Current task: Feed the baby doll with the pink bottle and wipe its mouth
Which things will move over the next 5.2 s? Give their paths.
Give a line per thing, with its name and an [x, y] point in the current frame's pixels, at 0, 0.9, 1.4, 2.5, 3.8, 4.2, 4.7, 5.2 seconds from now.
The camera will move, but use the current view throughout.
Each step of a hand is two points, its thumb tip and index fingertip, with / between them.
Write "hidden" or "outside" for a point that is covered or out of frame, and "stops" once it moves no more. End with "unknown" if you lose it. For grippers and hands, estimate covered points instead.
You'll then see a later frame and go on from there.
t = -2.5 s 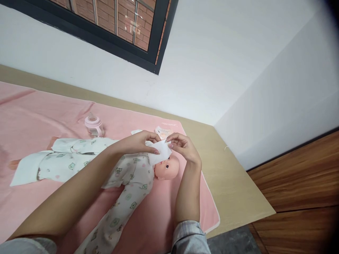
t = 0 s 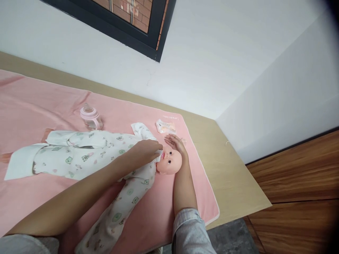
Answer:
white wipe: [158, 155] [160, 151] [163, 153] [159, 152] [159, 150] [161, 149] [165, 152] [164, 149]
left hand: [154, 152]/[153, 156] [157, 149]/[162, 153] [158, 151]/[165, 156] [155, 152]/[159, 159] [155, 149]/[159, 154] [155, 148]/[163, 152] [157, 152]/[166, 157] [158, 150]/[165, 154]

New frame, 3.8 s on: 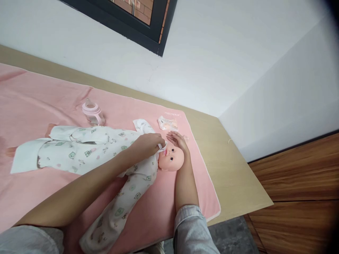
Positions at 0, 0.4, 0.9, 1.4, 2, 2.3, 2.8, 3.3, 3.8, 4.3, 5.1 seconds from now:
white wipe: [161, 147] [163, 146] [167, 149] [166, 146] [152, 131] [153, 131] [168, 127] [173, 120] [169, 123] stops
left hand: [157, 146]/[161, 151] [157, 145]/[165, 149] [159, 149]/[168, 154] [160, 146]/[167, 151] [151, 131]/[155, 132] [148, 130]/[153, 131] [90, 93]/[94, 89] [68, 104]/[67, 96] [79, 116]/[75, 100] [96, 121]/[94, 107] [106, 120]/[97, 107]
right hand: [173, 134]/[172, 133] [173, 134]/[172, 132] [173, 133]/[173, 133] [174, 133]/[173, 133] [175, 134]/[173, 134] [166, 137]/[154, 139] [173, 131]/[170, 128] [176, 124]/[174, 117] [179, 127]/[177, 123] [182, 137]/[189, 132] [183, 140]/[191, 135]

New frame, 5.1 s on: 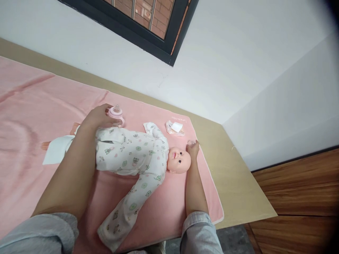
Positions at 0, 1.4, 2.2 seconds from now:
pink baby bottle: [115, 116] [166, 132] [169, 133]
clear bottle cap: [191, 144] [193, 122] [175, 123]
left hand: [123, 121]/[115, 109] [167, 142]/[172, 121] [170, 142]/[170, 116]
right hand: [189, 145]/[197, 140] [188, 129]/[203, 111] [164, 146]/[181, 113]

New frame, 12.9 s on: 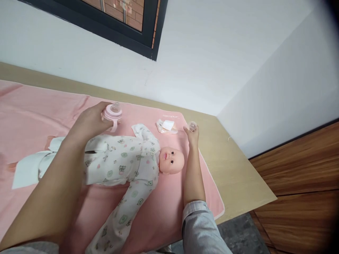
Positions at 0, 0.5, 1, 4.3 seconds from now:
pink baby bottle: [111, 116] hidden hidden [92, 118]
clear bottle cap: [192, 127] [182, 136] [184, 137] [185, 138]
right hand: [184, 126]/[190, 122] [179, 139]/[186, 132] [182, 135]/[188, 132] [138, 141]/[143, 143]

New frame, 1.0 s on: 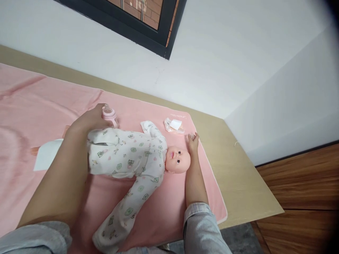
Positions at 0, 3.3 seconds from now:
right hand: [189, 135]/[195, 132] [146, 137]/[151, 139]

